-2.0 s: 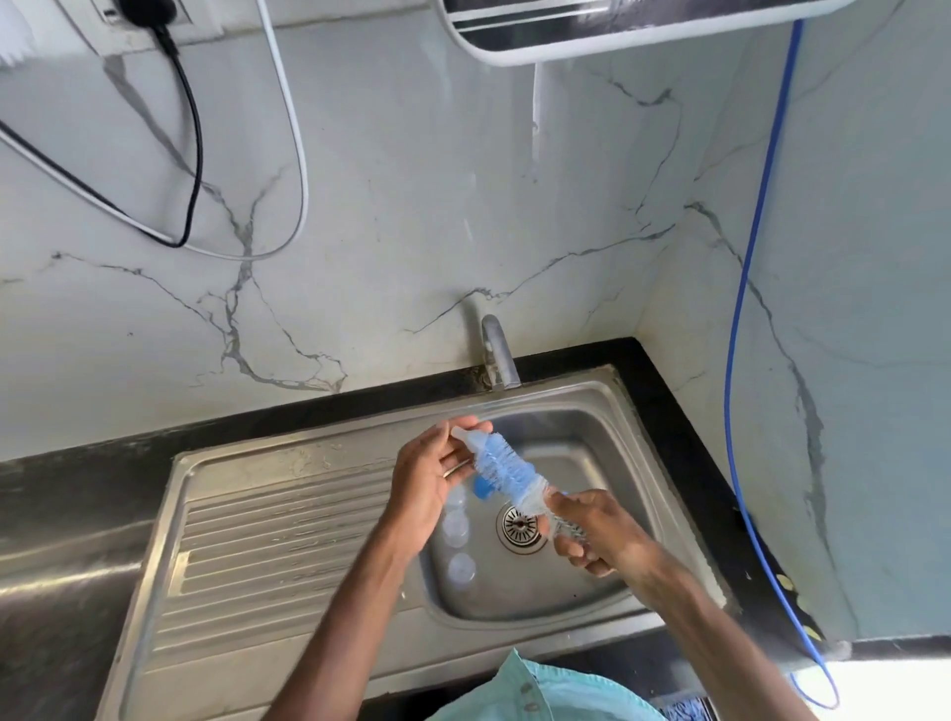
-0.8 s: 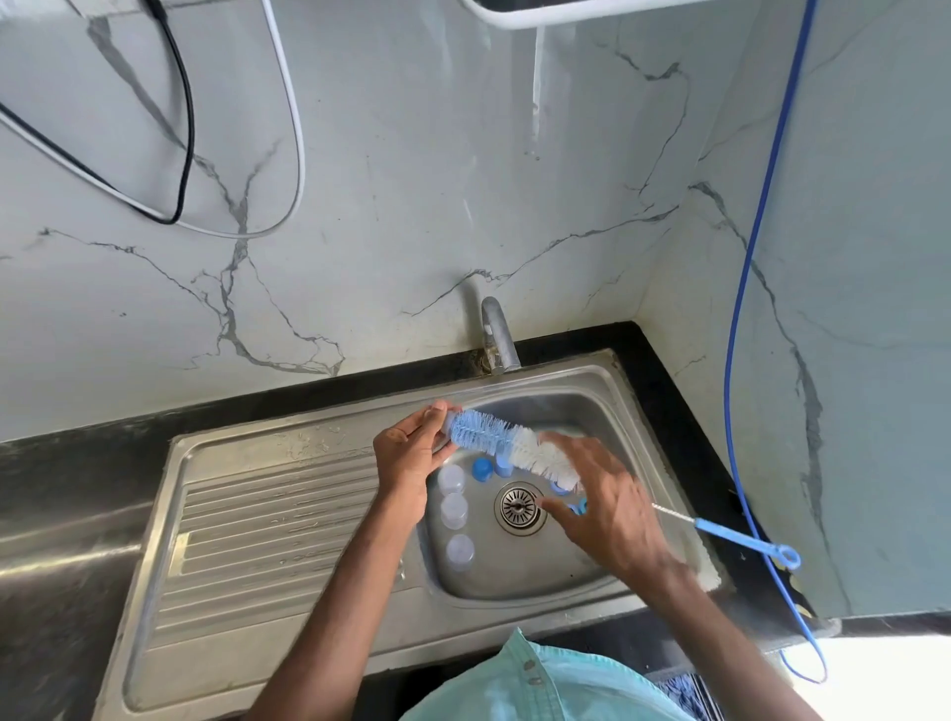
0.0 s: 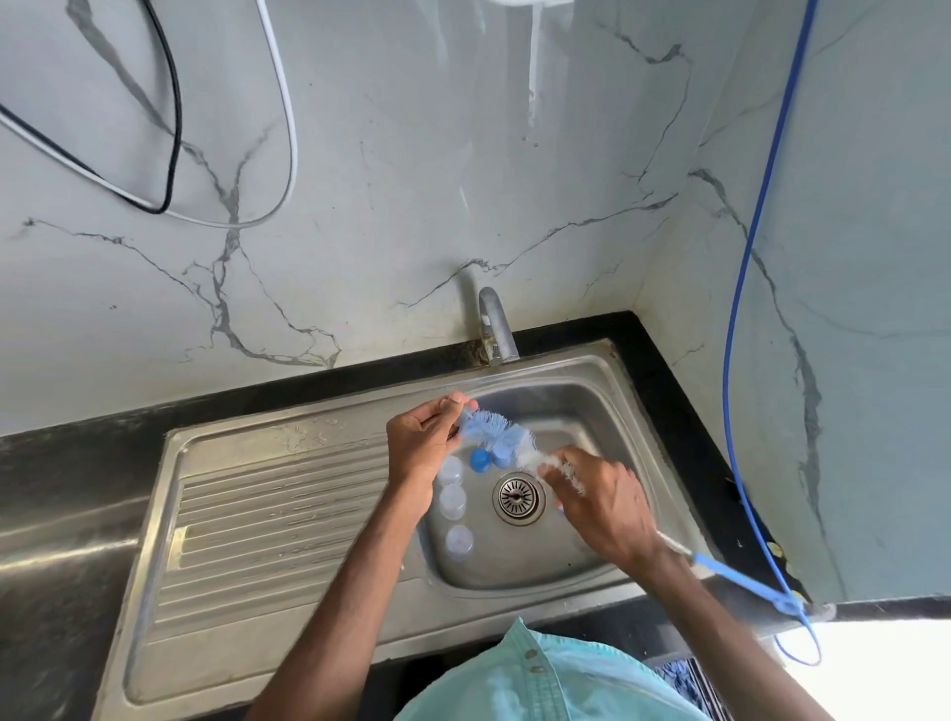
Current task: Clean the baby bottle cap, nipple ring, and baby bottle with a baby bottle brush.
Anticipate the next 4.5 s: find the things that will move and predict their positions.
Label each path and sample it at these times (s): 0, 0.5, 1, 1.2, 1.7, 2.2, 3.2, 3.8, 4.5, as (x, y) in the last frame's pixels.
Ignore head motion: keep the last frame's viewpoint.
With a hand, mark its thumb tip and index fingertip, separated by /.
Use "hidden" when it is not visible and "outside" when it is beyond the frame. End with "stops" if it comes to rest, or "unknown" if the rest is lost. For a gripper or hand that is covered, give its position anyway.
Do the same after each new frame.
blue and white bottle brush: (553, 465) (580, 469) (655, 495) (660, 508) (673, 526) (662, 536) (550, 492) (561, 469) (556, 461)
clear silicone nipple: (462, 416) (462, 405) (592, 532) (596, 520) (602, 522) stops
clear silicone nipple: hidden hidden hidden hidden hidden hidden (472, 431) (501, 374) (469, 413)
left hand: (460, 398)/(464, 405) (455, 396)/(465, 395) (597, 539)/(590, 523) (597, 523)/(594, 509) (602, 537)/(603, 513) (579, 541)/(579, 544) (465, 420)/(475, 424) (507, 429)/(517, 418) (472, 397)/(470, 392)
right hand: (539, 467)/(553, 481) (588, 483)/(589, 495) (667, 493)/(646, 518) (670, 508)/(652, 531) (684, 524)/(664, 545) (673, 534)/(656, 560) (554, 498)/(565, 511) (549, 504)/(567, 498) (535, 490)/(554, 445)

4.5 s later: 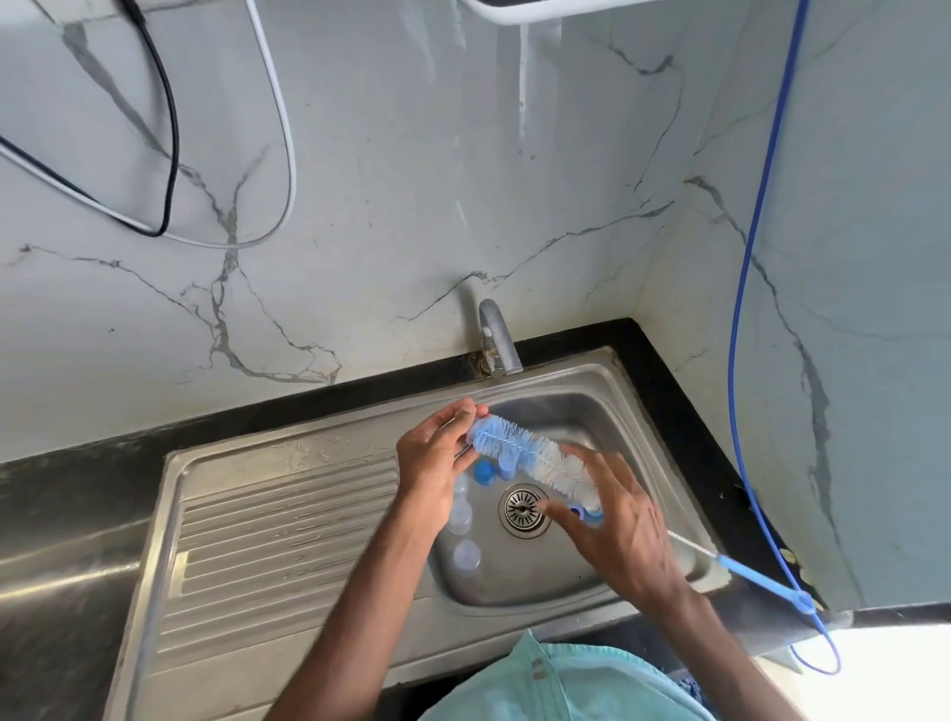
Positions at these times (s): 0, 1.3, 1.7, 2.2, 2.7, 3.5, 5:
blue and white bottle brush: (565, 474) (549, 475) (547, 473) (565, 488) (641, 502) (655, 526) (538, 534)
clear silicone nipple: (474, 428) (468, 411) (477, 412) (444, 408) (571, 527) (591, 527) hidden
left hand: (477, 411)/(475, 407) (464, 396)/(463, 389) (469, 402)/(479, 405) (435, 396)/(452, 388) (572, 526)/(572, 518) (585, 554)/(585, 541) (482, 566)/(465, 547)
right hand: (545, 505)/(562, 458) (560, 447)/(549, 462) (555, 470)/(565, 509) (580, 500)/(585, 510) (653, 507)/(636, 523) (664, 522)/(651, 540) (561, 559)/(551, 550)

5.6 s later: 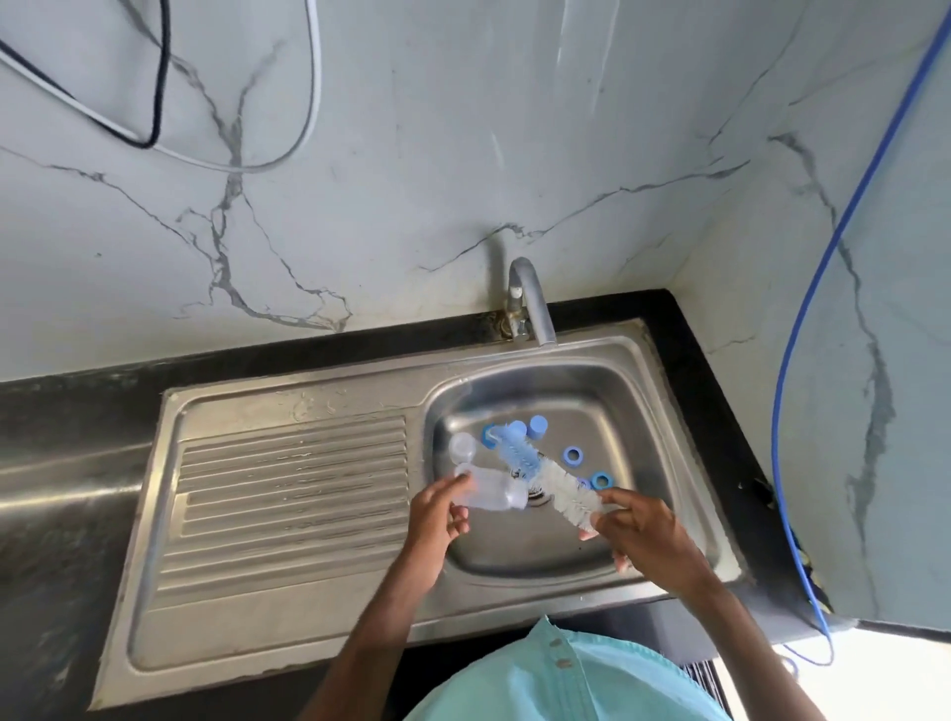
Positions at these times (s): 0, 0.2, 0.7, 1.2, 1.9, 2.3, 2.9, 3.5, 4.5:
blue and white bottle brush: (572, 497) (567, 502) (610, 488) (586, 457) (601, 447) (582, 470) (591, 476) (597, 468) (593, 463)
clear plastic baby bottle: (487, 489) (446, 445) (503, 403) (487, 395) (501, 400) (492, 393) (527, 377) stops
left hand: (473, 481)/(467, 485) (419, 420)/(456, 437) (486, 365)/(514, 391) (468, 356)/(491, 384) (482, 362)/(496, 387) (475, 357)/(490, 377) (496, 352)/(528, 356) (493, 347)/(528, 350) (508, 347)/(520, 345)
right hand: (599, 520)/(589, 509) (596, 523)/(585, 507) (641, 513)/(621, 491) (605, 502)/(604, 446) (637, 472)/(631, 471) (605, 463)/(595, 504) (599, 507)/(607, 508) (602, 488)/(609, 514) (608, 501)/(619, 496)

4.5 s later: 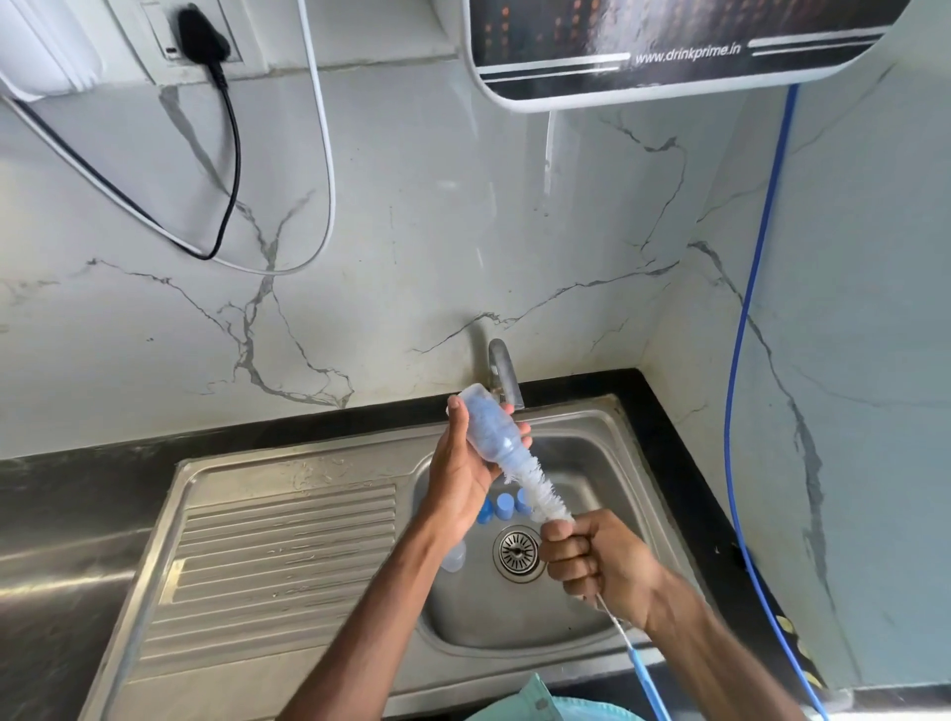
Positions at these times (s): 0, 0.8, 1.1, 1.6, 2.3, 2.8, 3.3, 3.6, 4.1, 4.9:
blue and white bottle brush: (547, 504) (553, 481) (554, 479) (555, 506) (570, 522) (556, 538) (556, 518) (552, 530) (571, 510) (583, 508)
clear plastic baby bottle: (490, 425) (476, 427) (483, 434) (492, 436) (388, 448) (498, 480) (497, 481) (508, 477) (515, 480) (511, 489)
left hand: (465, 397)/(486, 405) (458, 400)/(477, 413) (464, 407)/(480, 426) (459, 415)/(490, 416) (378, 421)/(391, 439) (468, 482)/(495, 485) (477, 483)/(507, 484) (484, 473)/(520, 477) (505, 458)/(527, 467) (501, 474)/(523, 480)
right hand: (564, 542)/(568, 531) (558, 488)/(587, 535) (563, 494)/(566, 490) (562, 546)/(576, 535) (584, 520)/(613, 568) (560, 553)/(562, 565) (566, 530)/(572, 551) (564, 543)/(569, 560) (585, 528)/(592, 552) (593, 532)/(601, 559)

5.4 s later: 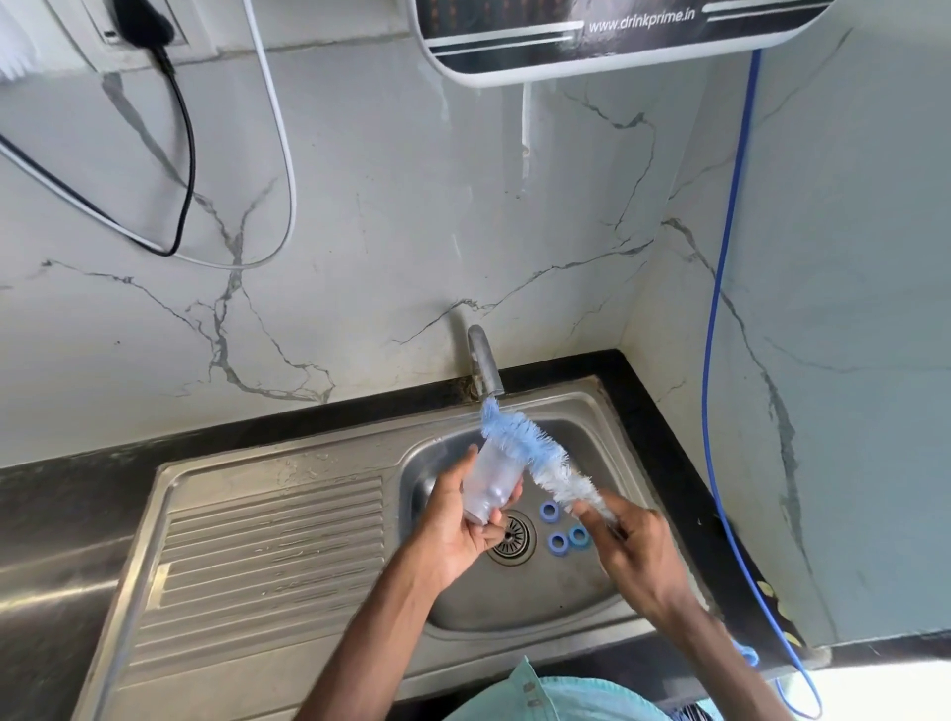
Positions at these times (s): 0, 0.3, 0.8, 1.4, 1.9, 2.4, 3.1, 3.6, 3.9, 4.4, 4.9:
blue and white bottle brush: (568, 483) (567, 480) (568, 479) (549, 501) (550, 502) (564, 484) (570, 484) (557, 482) (553, 485) (557, 471) (549, 464)
clear plastic baby bottle: (493, 477) (494, 478) (495, 478) (495, 477) (490, 481) (496, 488) (489, 485) (488, 489) (488, 491) (508, 493) (506, 511)
left hand: (489, 455)/(516, 477) (482, 461)/(516, 484) (482, 445)/(518, 472) (452, 435)/(509, 476) (482, 447)/(516, 472) (470, 450)/(517, 479) (472, 438)/(522, 466) (517, 505)/(506, 460) (523, 497)/(514, 460) (516, 493)/(523, 465) (492, 463)/(535, 489)
right hand: (579, 507)/(586, 528) (575, 504)/(577, 531) (577, 503)/(585, 527) (559, 516)/(560, 534) (561, 518)/(562, 533) (571, 511)/(572, 533) (575, 510)/(572, 525) (569, 495)/(610, 533) (566, 493)/(606, 534) (568, 491)/(593, 536) (559, 483)/(588, 530)

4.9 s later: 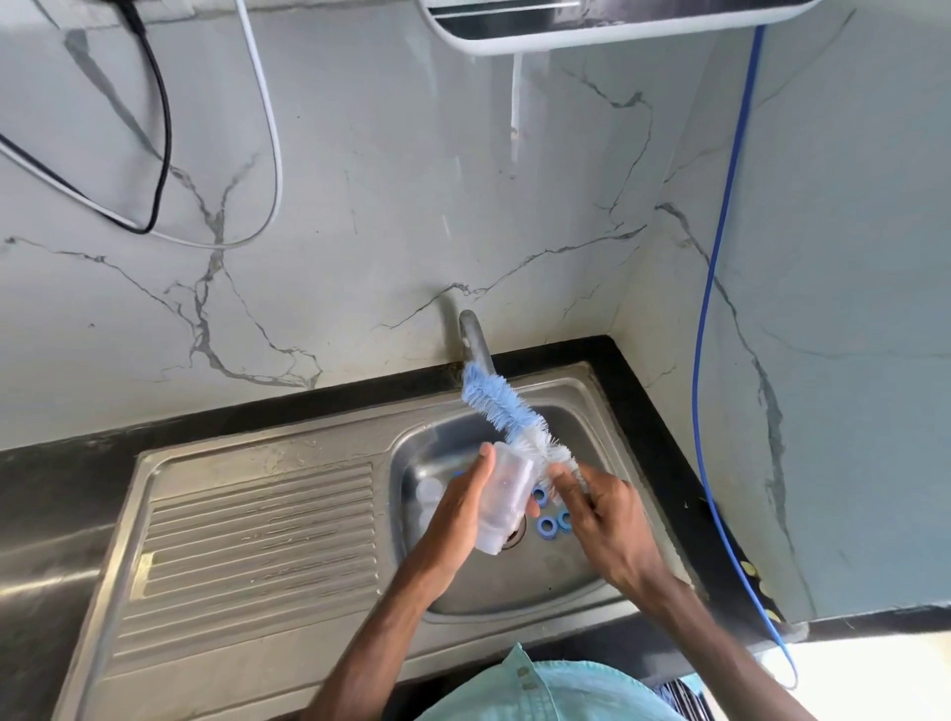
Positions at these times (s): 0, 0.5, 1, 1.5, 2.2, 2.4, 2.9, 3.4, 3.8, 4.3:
blue and white bottle brush: (545, 449) (545, 456) (503, 470) (493, 448) (522, 502) (519, 497) (508, 501) (520, 502) (530, 495) (545, 493)
clear plastic baby bottle: (502, 497) (453, 470) (451, 482) (465, 502) hidden hidden hidden (439, 566) stops
clear plastic baby bottle: hidden hidden hidden hidden (431, 522) (431, 522) (431, 522) (435, 521) (430, 494) (413, 419)
left hand: (488, 449)/(532, 475) (435, 449)/(449, 459) (445, 465)/(448, 463) (488, 507)/(471, 502) (441, 578)/(432, 551) (442, 579)/(435, 550) (459, 574)/(419, 545) (448, 530)/(417, 509) (437, 503)/(407, 489) (378, 409)/(404, 411)
right hand: (556, 469)/(584, 514) (551, 471)/(586, 517) (517, 479)/(531, 521) (503, 456)/(514, 497) (531, 505)/(544, 532) (529, 501)/(543, 527) (514, 506)/(528, 529) (527, 518)/(532, 507) (541, 506)/(548, 512) (563, 507)/(570, 529)

